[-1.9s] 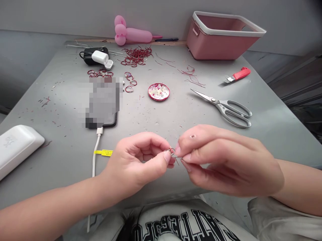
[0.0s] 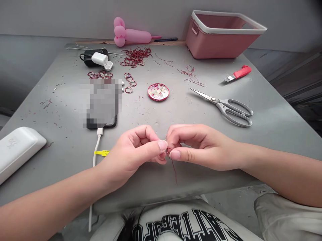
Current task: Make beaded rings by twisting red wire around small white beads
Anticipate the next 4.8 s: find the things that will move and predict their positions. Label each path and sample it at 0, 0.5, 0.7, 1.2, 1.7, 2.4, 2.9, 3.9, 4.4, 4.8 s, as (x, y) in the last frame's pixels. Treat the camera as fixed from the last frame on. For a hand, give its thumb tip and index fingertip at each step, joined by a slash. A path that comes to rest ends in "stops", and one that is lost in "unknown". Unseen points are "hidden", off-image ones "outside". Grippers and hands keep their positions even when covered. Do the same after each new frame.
red wire ring with bead: (169, 151) (170, 145) (168, 142) (171, 145) (169, 142) (173, 150) (174, 151) (170, 146) (167, 144) (165, 143)
left hand: (170, 143)/(157, 149) (173, 148)/(173, 143) (169, 144)/(170, 142) (172, 151)/(169, 146) (170, 143)/(165, 145) (178, 155)/(168, 148) (178, 156)/(168, 149) (172, 151)/(172, 150) (172, 153)/(168, 147) (172, 153)/(166, 145)
right hand: (169, 156)/(172, 159) (171, 148)/(179, 153) (172, 146)/(178, 149) (174, 146)/(174, 150) (170, 135)/(170, 145) (172, 153)/(174, 152) (172, 154)/(179, 153) (172, 141)/(170, 146) (179, 154)/(173, 168) (177, 156)/(183, 169)

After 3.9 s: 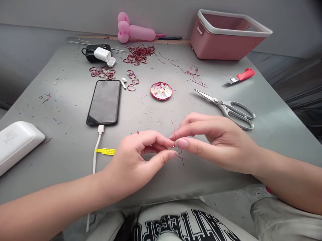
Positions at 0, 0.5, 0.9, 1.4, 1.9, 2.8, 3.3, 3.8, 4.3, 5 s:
red wire ring with bead: (174, 146) (171, 145) (169, 143) (171, 141) (170, 142) (173, 131) (170, 132) (174, 137) (180, 148) (174, 139)
left hand: (176, 151)/(175, 150) (176, 153)/(171, 147) (176, 153)/(170, 145) (169, 146)/(165, 143) (172, 149)/(169, 148) (177, 138)/(168, 132) (172, 134)/(166, 133) (173, 138)/(169, 137) (178, 149)/(173, 149) (170, 142)/(174, 140)
right hand: (176, 141)/(174, 147) (183, 155)/(177, 169) (180, 157)/(186, 171) (178, 148)/(175, 142) (178, 152)/(178, 144) (175, 136)/(178, 133) (171, 136)/(171, 133) (174, 138)/(178, 138) (184, 132)/(180, 143) (177, 136)/(180, 140)

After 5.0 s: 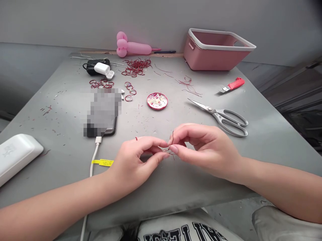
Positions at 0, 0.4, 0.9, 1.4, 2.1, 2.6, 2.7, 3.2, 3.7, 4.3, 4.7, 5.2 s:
red wire ring with bead: (169, 149) (167, 149) (165, 145) (164, 145) (165, 144) (165, 146) (169, 149) (173, 159) (169, 155) (167, 149) stops
left hand: (165, 153)/(169, 151) (165, 150)/(166, 152) (164, 145)/(164, 145) (165, 149)/(164, 147) (168, 146)/(163, 148) (165, 146)/(163, 148) (168, 149)/(165, 151) (171, 158)/(172, 164) (167, 160)/(171, 162) (166, 147)/(166, 151) (163, 150)/(165, 152) (167, 150)/(166, 149)
right hand: (171, 147)/(173, 151) (176, 156)/(175, 169) (171, 164)/(168, 159) (166, 161)/(168, 149) (167, 151)/(171, 147) (167, 146)/(167, 146) (173, 142)/(171, 146) (172, 146)/(171, 156) (168, 151)/(168, 157) (176, 155)/(178, 169) (172, 151)/(177, 154) (169, 152)/(172, 151)

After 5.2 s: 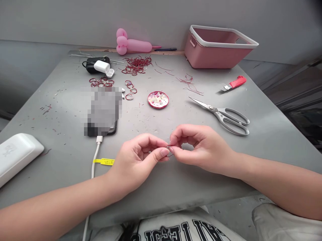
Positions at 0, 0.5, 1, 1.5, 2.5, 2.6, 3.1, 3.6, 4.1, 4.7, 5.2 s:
left hand: (169, 149)/(168, 148) (167, 150)/(167, 149) (168, 146)/(164, 147) (170, 151)/(168, 158) (164, 153)/(171, 158) (164, 152)/(171, 155) (162, 153)/(165, 158) (162, 147)/(164, 149) (164, 153)/(167, 153) (165, 144)/(162, 146) (171, 145)/(166, 147)
right hand: (171, 151)/(174, 150) (171, 150)/(172, 152) (170, 152)/(169, 155) (175, 147)/(172, 154) (178, 153)/(173, 164) (179, 155)/(174, 165) (188, 164)/(182, 177) (179, 165)/(171, 163) (170, 153)/(172, 155) (171, 141)/(168, 148) (169, 157)/(167, 152)

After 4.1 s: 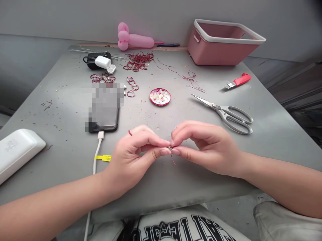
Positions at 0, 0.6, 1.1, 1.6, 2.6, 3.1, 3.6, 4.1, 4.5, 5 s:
red wire ring with bead: (170, 149) (170, 143) (170, 147) (172, 152) (173, 157) (172, 154) (168, 144) (169, 147) (168, 147) (170, 150)
left hand: (167, 150)/(170, 150) (168, 141)/(165, 143) (174, 142)/(168, 144) (173, 145)/(170, 151) (167, 159)/(173, 167) (166, 154)/(169, 155) (166, 142)/(166, 144) (167, 147)/(165, 148) (161, 145)/(164, 147) (167, 146)/(165, 147)
right hand: (172, 150)/(175, 152) (173, 139)/(170, 145) (171, 154)/(170, 149) (176, 144)/(173, 149) (173, 155)/(172, 151) (180, 158)/(180, 170) (174, 156)/(171, 153) (173, 148)/(175, 149) (170, 149)/(172, 152) (169, 159)/(170, 155)

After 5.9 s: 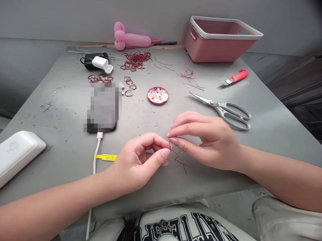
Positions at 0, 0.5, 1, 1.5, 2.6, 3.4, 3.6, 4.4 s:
red wire ring with bead: (172, 150) (170, 151) (169, 149) (166, 146) (166, 141) (164, 139) (167, 142) (167, 146)
left hand: (169, 151)/(170, 153) (161, 153)/(172, 159) (168, 152)/(173, 156) (162, 148)/(169, 149) (166, 144)/(162, 134) (163, 137)/(159, 139) (165, 139)/(161, 142) (167, 142)/(166, 144)
right hand: (175, 138)/(173, 145) (167, 149)/(172, 148) (174, 150)/(175, 158) (173, 154)/(175, 162) (166, 146)/(170, 145) (165, 139)/(164, 144) (164, 150)/(167, 146) (174, 144)/(176, 150)

